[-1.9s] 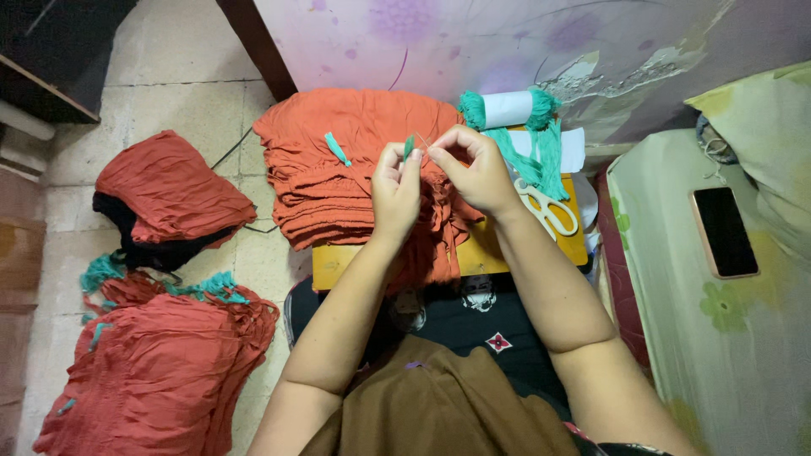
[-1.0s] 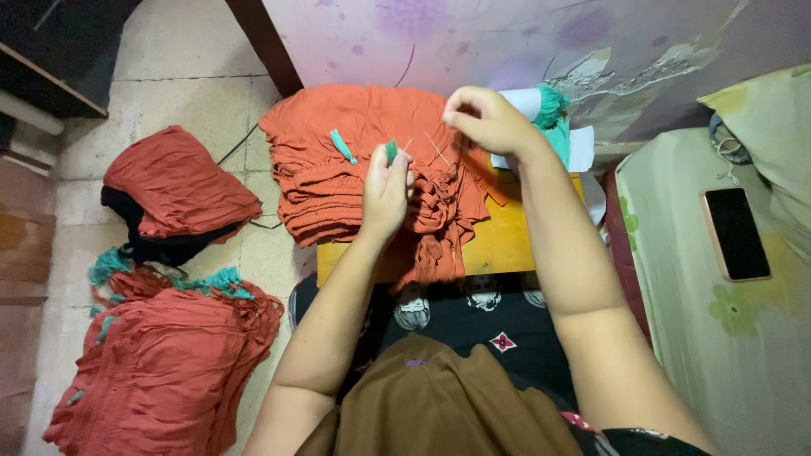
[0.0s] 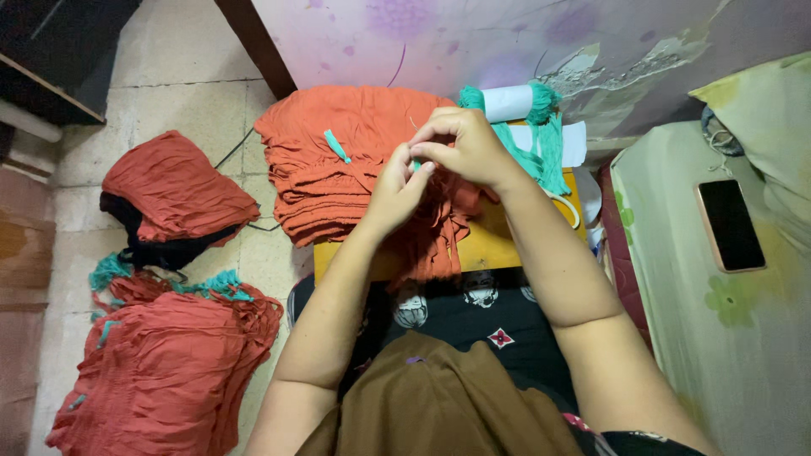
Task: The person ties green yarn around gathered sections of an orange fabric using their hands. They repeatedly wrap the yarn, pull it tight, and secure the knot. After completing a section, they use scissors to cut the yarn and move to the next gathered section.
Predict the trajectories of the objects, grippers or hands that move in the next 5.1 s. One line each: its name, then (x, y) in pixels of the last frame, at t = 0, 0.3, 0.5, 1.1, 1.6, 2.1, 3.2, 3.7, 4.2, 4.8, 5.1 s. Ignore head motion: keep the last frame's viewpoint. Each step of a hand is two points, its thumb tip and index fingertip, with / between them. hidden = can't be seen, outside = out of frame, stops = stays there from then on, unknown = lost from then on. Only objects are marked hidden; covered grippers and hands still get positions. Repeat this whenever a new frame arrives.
small green yarn tassel: (417, 165) (423, 150) (425, 140) (433, 145) (433, 158) (436, 155) (429, 149) (425, 146) stops
thin orange thread: (414, 128) (432, 147) (435, 154) (422, 132) stops
left hand: (426, 171)/(428, 154) (397, 142)/(400, 136) (427, 147)/(433, 135) (424, 156)/(437, 172) (431, 164)/(438, 180) (427, 162)/(433, 179) (423, 168)/(435, 165) (419, 146)/(439, 137) (428, 149)/(439, 163) (429, 150)/(439, 168) (428, 147)/(437, 161)
right hand: (411, 150)/(409, 147) (427, 123)/(427, 123) (424, 123)/(424, 123) (469, 119)/(449, 93) (432, 137)/(423, 122) (451, 148)/(444, 135) (438, 143)/(427, 131) (423, 140)/(417, 128) (431, 145)/(421, 141) (436, 138)/(431, 119) (431, 130)/(425, 128)

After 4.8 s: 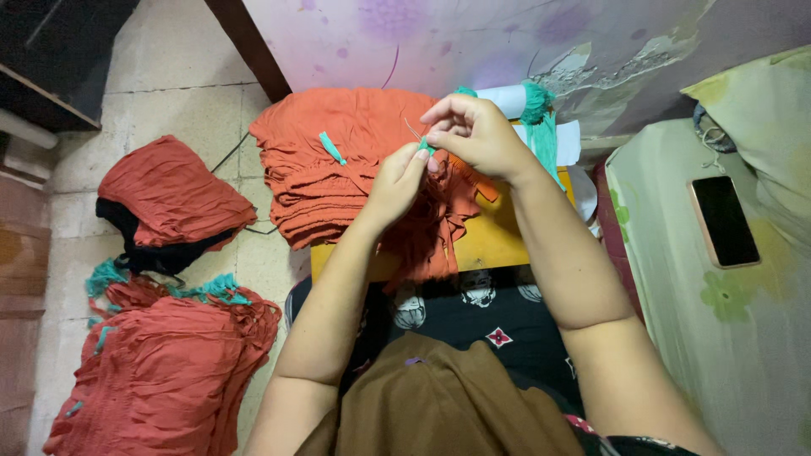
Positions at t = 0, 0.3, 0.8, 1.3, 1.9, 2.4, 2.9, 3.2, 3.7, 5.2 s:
small green yarn tassel: (426, 147) (423, 142) (422, 126) (429, 131) (427, 133) (430, 136) (427, 138) (430, 142) (438, 137) (423, 155)
thin orange thread: (412, 129) (411, 128) (426, 146) (426, 151) (416, 131) (417, 131) (431, 146) (421, 133) (433, 139) (411, 128)
left hand: (422, 150)/(432, 168) (421, 147)/(430, 161) (407, 149)/(392, 160) (414, 150)/(416, 135) (429, 147)/(426, 141) (425, 141)/(417, 142) (431, 144)/(433, 138) (432, 148)/(432, 147) (438, 151)/(440, 142) (420, 156)/(425, 161)
right hand: (429, 138)/(423, 119) (424, 130)/(418, 128) (429, 111)/(428, 112) (435, 122)/(430, 118) (428, 136)/(423, 133) (442, 106)/(425, 137) (443, 133)/(432, 121) (436, 145)/(437, 136) (439, 141)/(440, 131) (424, 154)/(413, 145)

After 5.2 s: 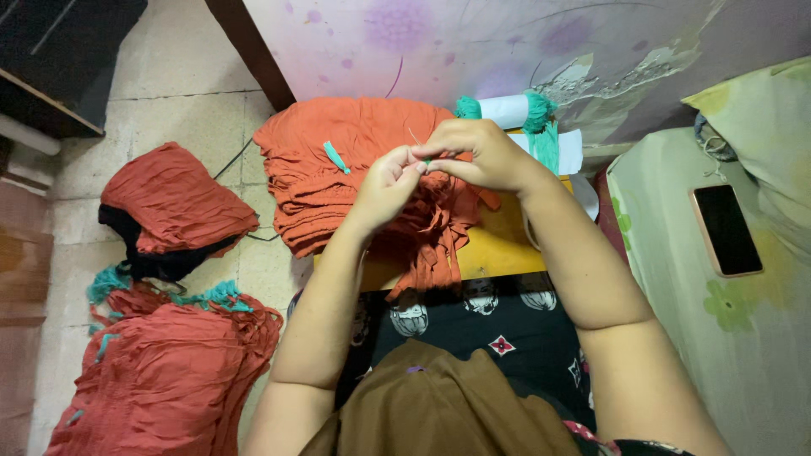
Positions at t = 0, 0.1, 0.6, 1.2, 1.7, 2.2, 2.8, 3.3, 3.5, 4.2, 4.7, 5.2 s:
small green yarn tassel: (426, 165) (424, 164) (395, 163) (408, 136) (425, 165) (413, 169) (398, 156) (409, 162) (420, 163) (414, 164) (421, 168) (411, 157)
thin orange thread: (414, 138) (415, 138) (422, 147) (419, 141) (417, 141) (417, 144) (420, 145) (412, 143) (413, 138) (422, 147) (418, 144) (423, 156)
left hand: (423, 164)/(427, 170) (419, 160)/(424, 164) (400, 162)/(405, 164) (404, 141)/(411, 142) (424, 168)/(428, 169) (420, 169)/(428, 169) (403, 156)/(407, 155) (412, 163)/(417, 164) (421, 164)/(425, 168) (413, 165)/(420, 170) (423, 174)/(422, 173) (418, 151)/(424, 155)
right hand: (427, 164)/(416, 155) (424, 157)/(419, 158) (439, 160)/(444, 161) (428, 150)/(435, 145) (425, 145)/(429, 147) (429, 156)/(424, 156) (443, 148)/(438, 160) (429, 142)/(428, 149) (423, 141)/(427, 147) (431, 172)/(425, 170) (430, 156)/(425, 157) (434, 169)/(424, 176)

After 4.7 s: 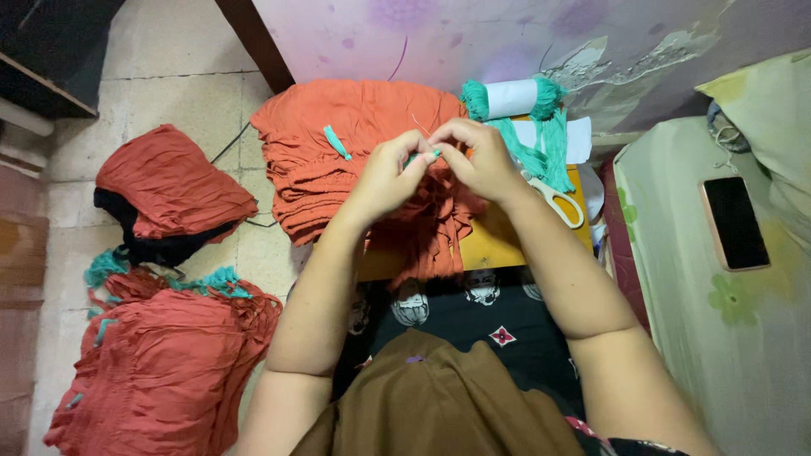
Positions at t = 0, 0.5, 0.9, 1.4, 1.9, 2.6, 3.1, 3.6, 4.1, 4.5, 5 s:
small green yarn tassel: (424, 156) (415, 144) (424, 153) (406, 141) (411, 144) (424, 129) (422, 131) (422, 128) (421, 134) (432, 152) (424, 143)
thin orange thread: (422, 130) (427, 144) (440, 139) (426, 134) (426, 143) (423, 126) (427, 124) (426, 125) (421, 127) (434, 130) (429, 129)
left hand: (427, 162)/(426, 161) (422, 138)/(428, 142) (438, 152)/(441, 156) (417, 131)/(423, 133) (423, 134)/(428, 140) (421, 128)/(427, 133) (410, 128)/(419, 119) (416, 126)/(416, 131) (418, 126)/(419, 124) (434, 149)/(435, 147) (429, 138)/(428, 138)
right hand: (434, 144)/(429, 144) (439, 157)/(428, 165) (443, 129)/(439, 132) (444, 133)/(428, 123) (435, 148)/(428, 148) (436, 135)/(430, 133) (434, 118)/(431, 122) (435, 116)/(427, 121) (425, 129)/(423, 126) (450, 116)/(448, 109) (432, 139)/(437, 137)

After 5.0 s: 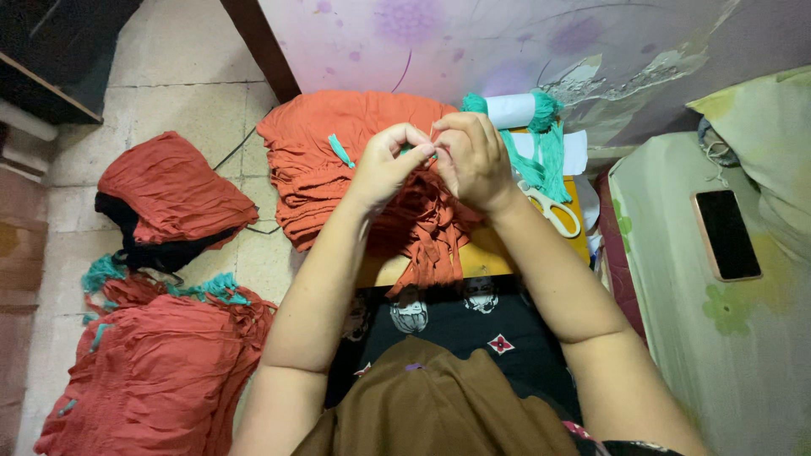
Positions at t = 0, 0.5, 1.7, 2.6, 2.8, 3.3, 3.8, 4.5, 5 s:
small green yarn tassel: (427, 152) (434, 162) (425, 157) (426, 156) (424, 161) (425, 144) (429, 150) (421, 144) (417, 134)
left hand: (432, 147)/(431, 147) (432, 153)/(432, 157) (424, 148)/(423, 154) (408, 134)/(411, 146) (407, 138)/(407, 149) (423, 145)/(430, 132) (426, 152)/(428, 148) (422, 148)/(425, 143) (410, 139)/(410, 133)
right hand: (436, 148)/(440, 146) (438, 142)/(435, 147) (426, 149)/(429, 146) (444, 135)/(449, 138) (441, 137)/(446, 139) (439, 131)/(442, 131) (451, 140)/(443, 132) (443, 133)/(438, 136) (449, 122)/(446, 127)

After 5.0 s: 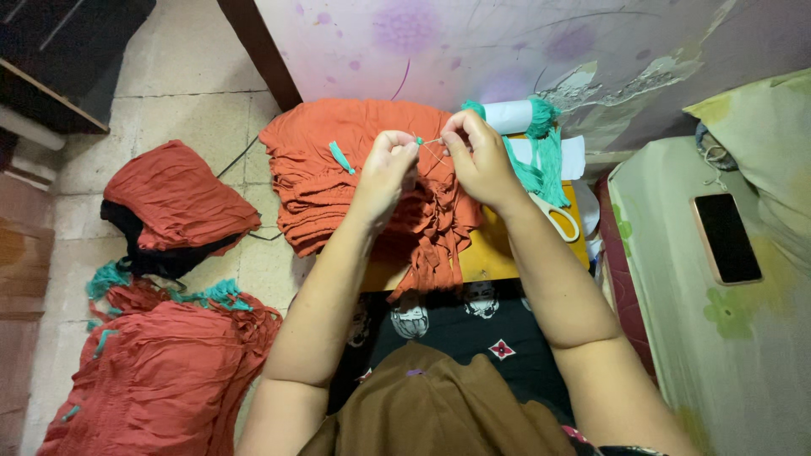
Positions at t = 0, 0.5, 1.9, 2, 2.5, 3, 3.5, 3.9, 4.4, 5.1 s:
small green yarn tassel: (417, 142) (403, 152) (413, 150) (412, 154) (410, 154) (407, 151) (401, 150) (414, 154) (419, 156) (422, 150)
thin orange thread: (432, 143) (431, 153) (418, 145) (419, 150) (415, 155) (420, 142) (413, 156) (415, 145) stops
left hand: (410, 146)/(410, 141) (410, 144)/(416, 150) (406, 139)/(408, 141) (403, 141)/(406, 144) (398, 137)/(403, 135) (398, 137)/(399, 135) (389, 133)/(391, 134) (405, 140)/(407, 139) (414, 141)/(416, 144) (415, 148)/(416, 148)
right hand: (448, 129)/(445, 135) (449, 145)/(438, 139) (426, 151)/(421, 146) (423, 153)/(419, 150) (419, 156)/(412, 154) (436, 143)/(430, 137) (418, 167)/(415, 168) (417, 167)/(417, 154) (419, 151)/(421, 146) (431, 155)/(428, 149)

